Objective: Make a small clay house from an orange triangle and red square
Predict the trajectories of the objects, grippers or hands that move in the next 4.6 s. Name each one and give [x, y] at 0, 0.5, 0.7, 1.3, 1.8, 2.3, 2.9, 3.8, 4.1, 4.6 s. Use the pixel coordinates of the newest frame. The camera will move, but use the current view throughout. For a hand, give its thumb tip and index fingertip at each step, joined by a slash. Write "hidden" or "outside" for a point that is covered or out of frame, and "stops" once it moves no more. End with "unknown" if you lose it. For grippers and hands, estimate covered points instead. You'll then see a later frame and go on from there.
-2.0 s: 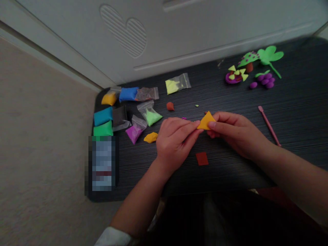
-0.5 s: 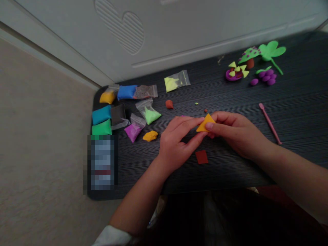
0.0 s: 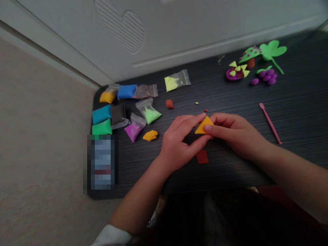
orange clay triangle: [205, 126] [205, 121] [202, 121] [199, 121] [200, 121] [205, 123] [205, 121] [204, 123] [204, 124] [203, 126]
left hand: [208, 137]/[206, 117] [202, 130]/[201, 118] [195, 125]/[194, 120] [201, 129]/[199, 121] [201, 128]/[197, 121] [202, 133]/[201, 119] [199, 128]/[195, 117] [197, 126]/[198, 122] [195, 124]/[196, 121] [199, 127]/[200, 123]
right hand: [205, 128]/[207, 134] [205, 127]/[198, 126] [207, 124]/[200, 125] [206, 126]/[203, 126] [205, 125]/[203, 124] [210, 120]/[210, 124] [206, 125]/[205, 126] [205, 130]/[203, 127] [204, 130]/[202, 128] [203, 132]/[202, 130]

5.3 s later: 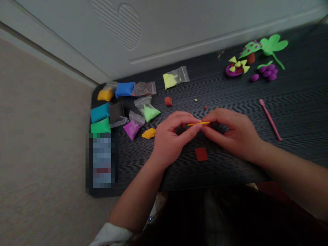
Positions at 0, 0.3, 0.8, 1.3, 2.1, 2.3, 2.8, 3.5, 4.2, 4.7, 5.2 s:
orange clay triangle: [199, 124] [198, 125] [197, 126] [201, 121] [203, 118] [201, 117] [199, 117] [198, 113] [199, 119] [197, 121] [197, 122]
left hand: [200, 128]/[204, 124] [201, 130]/[205, 125] [202, 130]/[204, 123] [198, 124]/[198, 119] [200, 124]/[198, 123] [197, 122]/[195, 121] [194, 120]/[192, 115] [193, 119]/[190, 113] [195, 120]/[195, 115] [194, 119]/[193, 112] [198, 124]/[194, 117]
right hand: [203, 131]/[201, 129] [202, 131]/[200, 130] [203, 132]/[201, 131] [202, 128]/[201, 127] [204, 124]/[204, 123] [205, 125]/[203, 124] [203, 128]/[201, 130] [207, 121]/[202, 123] [204, 125]/[200, 124] [205, 126]/[201, 125] [204, 130]/[201, 122]

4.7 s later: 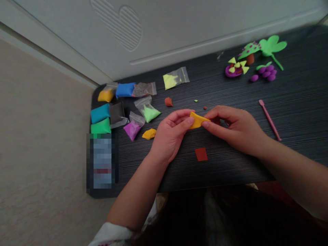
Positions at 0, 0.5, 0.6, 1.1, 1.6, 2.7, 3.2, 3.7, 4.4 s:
orange clay triangle: [197, 121] [197, 122] [199, 126] [198, 140] [198, 143] stops
left hand: [194, 119]/[193, 112] [198, 124]/[194, 118] [201, 127]/[196, 125] [197, 167]/[203, 158] [202, 171]/[207, 160] [202, 171]/[209, 159] [201, 169]/[208, 159] [199, 167]/[197, 150] [203, 167]/[198, 148]
right hand: [205, 126]/[201, 125] [204, 130]/[201, 122] [204, 132]/[202, 127] [205, 141]/[196, 131] [203, 142]/[196, 138] [204, 142]/[196, 136] [204, 141]/[195, 134] [222, 145]/[212, 137] [208, 163]/[202, 154]

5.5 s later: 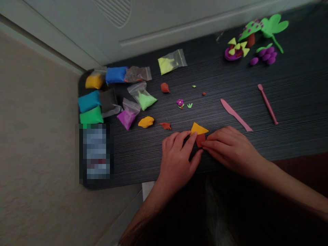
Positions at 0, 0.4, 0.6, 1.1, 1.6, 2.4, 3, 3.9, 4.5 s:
orange clay triangle: [198, 129] [198, 129] [198, 129] [198, 129] [198, 128] [198, 129] [198, 130] [197, 131] [207, 119]
red clay square: [201, 140] [201, 141] [201, 141] [201, 141] [201, 141] [201, 141] [200, 140] [200, 141] [222, 131]
left hand: [199, 150]/[197, 135] [199, 150]/[197, 135] [199, 150]/[197, 135] [198, 149]/[197, 135] [199, 149]/[199, 133] [199, 149]/[199, 135] [198, 157]/[202, 146] [199, 137]/[193, 126] [208, 125]/[198, 114]
right hand: [208, 150]/[202, 145] [210, 148]/[203, 140] [211, 148]/[205, 136] [212, 147]/[206, 137] [212, 147]/[203, 134] [210, 148]/[202, 135] [216, 152]/[206, 144] [223, 140]/[216, 133] [221, 144]/[217, 119]

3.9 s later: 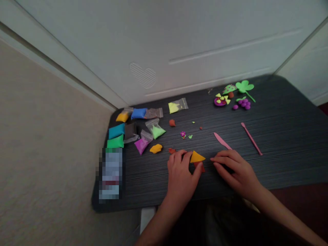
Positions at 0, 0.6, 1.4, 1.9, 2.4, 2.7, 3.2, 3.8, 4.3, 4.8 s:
orange clay triangle: [197, 158] [201, 150] hidden hidden hidden outside [196, 160] [201, 160] stops
red clay square: [200, 167] [213, 160] hidden hidden hidden outside [202, 167] [207, 168] stops
left hand: [199, 164]/[194, 154] [201, 155]/[194, 147] unknown
right hand: [218, 167]/[212, 161] [211, 169]/[208, 151] unknown

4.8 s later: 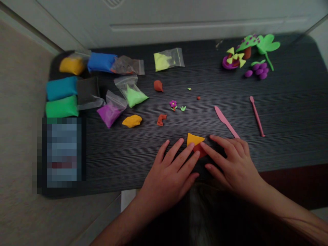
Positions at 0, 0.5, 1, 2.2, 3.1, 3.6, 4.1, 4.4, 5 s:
pink plastic clay knife: [227, 123] [227, 123] [227, 123] [244, 193] [215, 157] stops
left hand: [194, 174]/[200, 154] [194, 164]/[198, 146] [197, 156]/[199, 142] [206, 174]/[208, 171] [192, 155]/[199, 144] stops
right hand: [209, 165]/[203, 145] [212, 157]/[204, 141] [233, 129]/[236, 120] [250, 207]/[238, 191] [218, 170]/[215, 164] stops

